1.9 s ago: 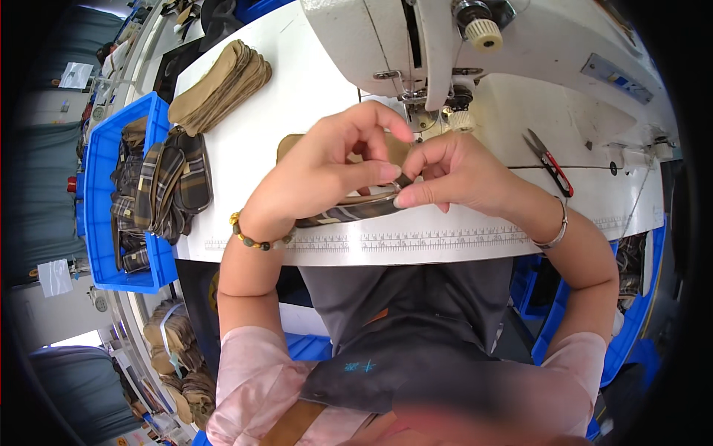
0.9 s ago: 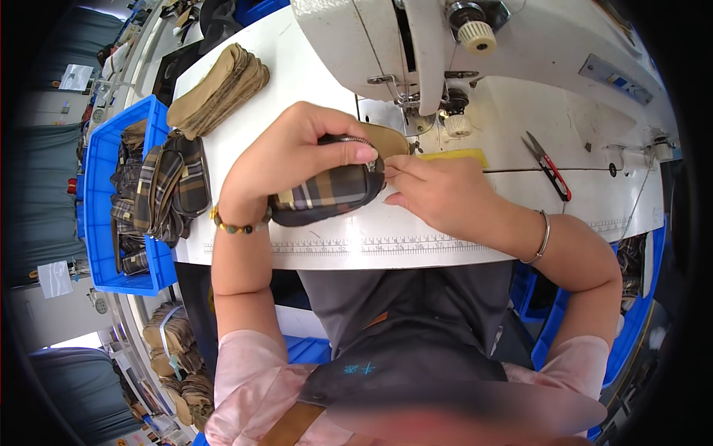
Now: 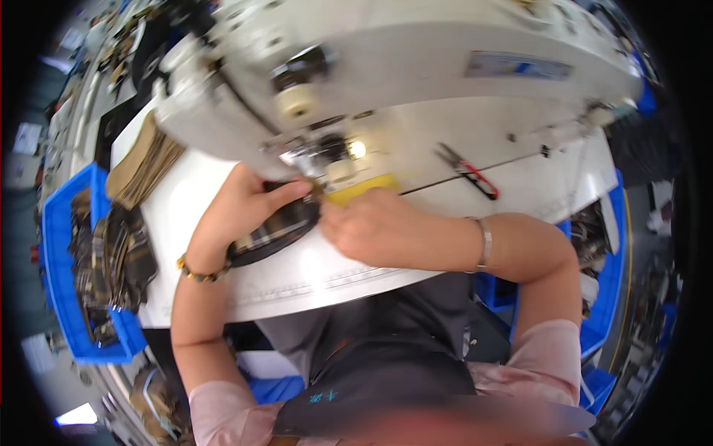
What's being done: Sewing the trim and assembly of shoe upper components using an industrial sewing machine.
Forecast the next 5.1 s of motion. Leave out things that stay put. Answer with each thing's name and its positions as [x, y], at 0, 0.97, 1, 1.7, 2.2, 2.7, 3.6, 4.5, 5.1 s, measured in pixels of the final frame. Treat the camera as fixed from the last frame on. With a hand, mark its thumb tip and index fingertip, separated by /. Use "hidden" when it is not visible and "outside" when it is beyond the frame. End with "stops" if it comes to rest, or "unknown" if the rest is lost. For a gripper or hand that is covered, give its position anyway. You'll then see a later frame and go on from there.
plaid zippered fabric piece: [273, 225] [275, 217] [269, 217] [263, 221] [262, 220] [264, 221] [265, 194] [266, 200] [256, 199]
tan oval lining piece: [278, 210] [259, 212] [256, 211] [254, 214] [253, 214] [255, 214] [257, 185] [256, 192] hidden
left hand: [304, 187]/[300, 188] [304, 179]/[303, 175] [304, 178]/[304, 174] [307, 183]/[306, 178] [310, 182]/[307, 178] [311, 178]/[305, 175] [304, 145]/[303, 129] [292, 146]/[296, 133] [261, 155]/[262, 148]
right hand: [345, 235]/[339, 222] [344, 230]/[337, 216] [345, 228]/[340, 215] [350, 227]/[328, 204] [353, 226]/[332, 202] [355, 227]/[331, 202] [348, 187]/[347, 185] [345, 192]/[344, 190] [321, 191]/[324, 187]

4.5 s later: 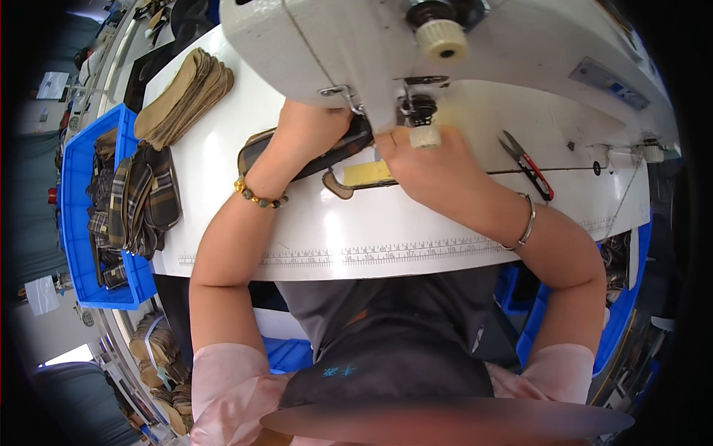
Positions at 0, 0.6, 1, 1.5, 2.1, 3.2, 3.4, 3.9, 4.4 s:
plaid zippered fabric piece: [312, 154] [299, 153] [297, 148] [256, 146] [259, 142] [302, 145] [303, 147] [304, 145] [261, 151]
tan oval lining piece: [306, 143] hidden hidden hidden hidden [302, 135] [301, 136] [302, 132] [258, 137]
left hand: [348, 103]/[355, 90] [309, 109]/[311, 101] [311, 98]/[314, 83] [332, 134]/[351, 113] [332, 118]/[341, 110] [358, 131]/[363, 120] [355, 130]/[363, 119] [361, 130]/[366, 118] [335, 125]/[330, 124]
right hand: [399, 160]/[398, 158] [373, 154]/[376, 151] [364, 152]/[371, 145] [373, 149]/[379, 147] [370, 143]/[378, 139] [413, 156]/[414, 155] [405, 161]/[402, 156] [404, 162]/[404, 157] [379, 162]/[373, 150]

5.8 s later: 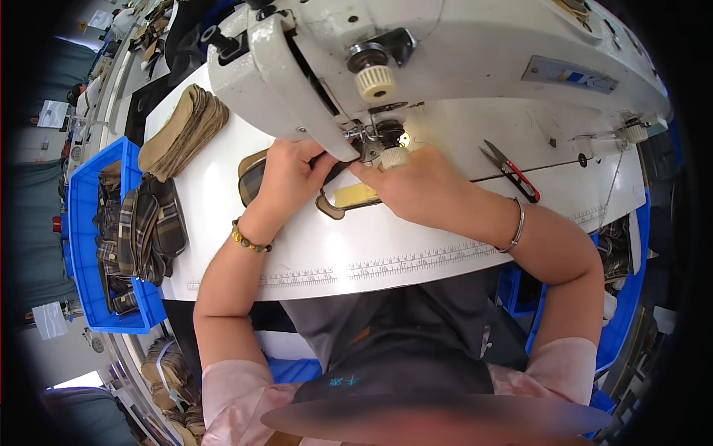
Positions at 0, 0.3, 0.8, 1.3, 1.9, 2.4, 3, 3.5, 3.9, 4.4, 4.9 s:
plaid zippered fabric piece: [292, 176] [294, 177] [289, 186] [273, 185] [285, 170] [282, 175] [282, 174] [287, 172] [282, 173] [290, 178] [298, 172]
tan oval lining piece: [290, 165] [291, 165] [286, 168] [266, 168] [265, 164] [261, 166] [265, 165] [270, 161] [272, 157] [282, 161] [292, 158]
left hand: [339, 156]/[338, 146] [351, 155]/[351, 144] [343, 162]/[345, 152] [335, 161]/[332, 147] [324, 144]/[324, 134] [319, 149]/[321, 138] [326, 148]/[324, 140] [335, 143]/[326, 139] [336, 150]/[336, 139] [340, 158]/[341, 147] [351, 151]/[351, 141]
right hand: [383, 184]/[365, 174] [388, 186]/[364, 170] [378, 185]/[365, 176] [370, 180]/[350, 169] [364, 174]/[363, 165] [363, 175]/[367, 170] [364, 174]/[369, 170] [369, 174]/[372, 169] [376, 178]/[377, 175] [392, 180]/[382, 172] [395, 185]/[376, 162]

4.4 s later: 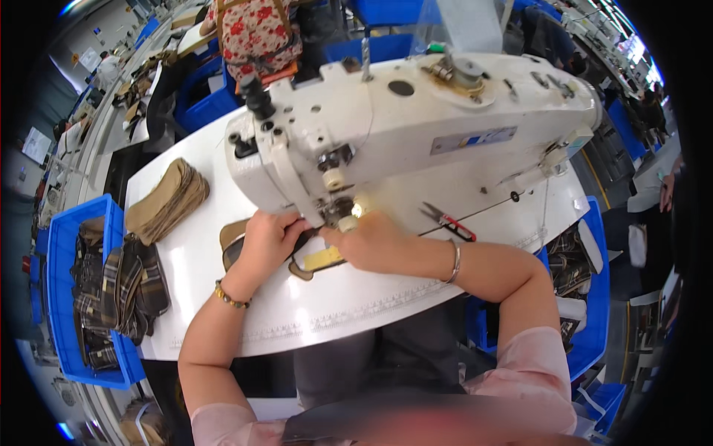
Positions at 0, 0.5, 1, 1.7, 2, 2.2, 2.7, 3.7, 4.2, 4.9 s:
plaid zippered fabric piece: [262, 245] [268, 240] [268, 239] [268, 235] [270, 238] [274, 242] [282, 257] [288, 268] [299, 268] [315, 274]
tan oval lining piece: [254, 231] [263, 228] [263, 228] [264, 225] [264, 230] [267, 234] [270, 246] [279, 266] [283, 270] [299, 282]
left hand: [303, 227]/[303, 217] [312, 220]/[311, 212] [312, 221]/[311, 211] [313, 224]/[312, 210] [314, 221]/[311, 209] [313, 222]/[309, 209] [309, 217]/[307, 207] [311, 213]/[305, 202] [312, 214]/[305, 205] [301, 227]/[303, 219]
right hand: [348, 242]/[339, 236] [351, 246]/[333, 228] [352, 246]/[330, 228] [356, 233]/[333, 218] [357, 232]/[333, 215] [357, 233]/[333, 214] [353, 235]/[353, 235] [349, 233]/[334, 223] [345, 227]/[334, 217] [346, 275]/[335, 252]

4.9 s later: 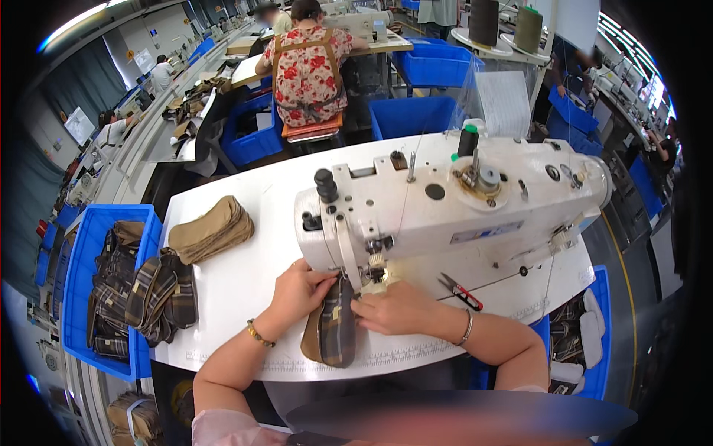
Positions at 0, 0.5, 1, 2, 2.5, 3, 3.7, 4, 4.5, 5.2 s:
plaid zippered fabric piece: [336, 321] [336, 322] [315, 311] [321, 301] [326, 297] [324, 310] [323, 315] [306, 318] [313, 321] [323, 323]
tan oval lining piece: [321, 326] [320, 324] [304, 315] hidden hidden [319, 313] [316, 316] [301, 320] [313, 336] [329, 328]
blue plastic bin of plaid and white pieces: [574, 343] [574, 343] [574, 343] [570, 362] [578, 347] [570, 331] stops
left hand: [331, 279]/[333, 272] [327, 284]/[331, 274] [315, 272]/[317, 265] [320, 322]/[337, 297] [322, 319]/[341, 289] [330, 309]/[338, 279] [331, 301]/[339, 281] [313, 297]/[327, 277] [319, 302]/[335, 276] [339, 300]/[342, 280]
right hand: [363, 327]/[357, 306] [362, 327]/[367, 323] [339, 318]/[347, 313] [534, 367]/[549, 365] [554, 328]/[564, 325] [362, 315]/[349, 300] [355, 318]/[357, 310] [336, 322]/[340, 312] [331, 321]/[336, 316] [355, 334]/[354, 322]

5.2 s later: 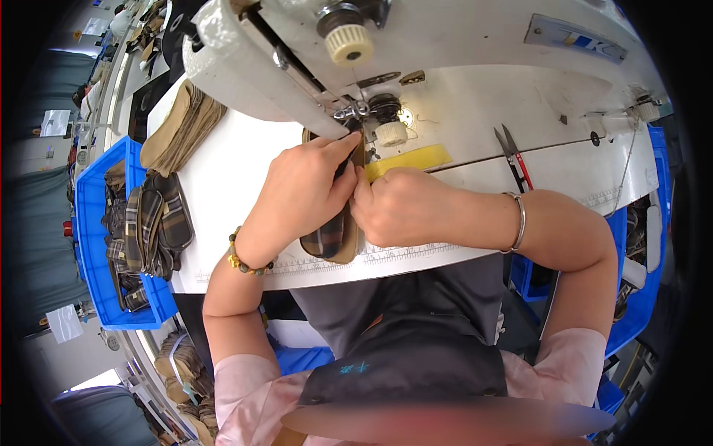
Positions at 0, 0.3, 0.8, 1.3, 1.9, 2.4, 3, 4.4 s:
plaid zippered fabric piece: [332, 203] [333, 203] [342, 199] [346, 195] [341, 178] [337, 170] [330, 166] [343, 170]
tan oval lining piece: [342, 209] [342, 208] [351, 203] [355, 199] [357, 185] [351, 172] [353, 170] [356, 176]
left hand: [348, 168]/[351, 139] [354, 160]/[354, 139] [351, 156]/[349, 146] [350, 190]/[347, 152] [346, 222]/[359, 183] [361, 201]/[366, 175] [301, 203]/[324, 164] [348, 220]/[363, 186]
right hand: [379, 213]/[375, 196] [381, 210]/[384, 199] [386, 207]/[389, 194] [390, 207]/[389, 188] [395, 235]/[392, 218] [398, 234]/[388, 211] [353, 227]/[359, 220] [395, 234]/[399, 224]

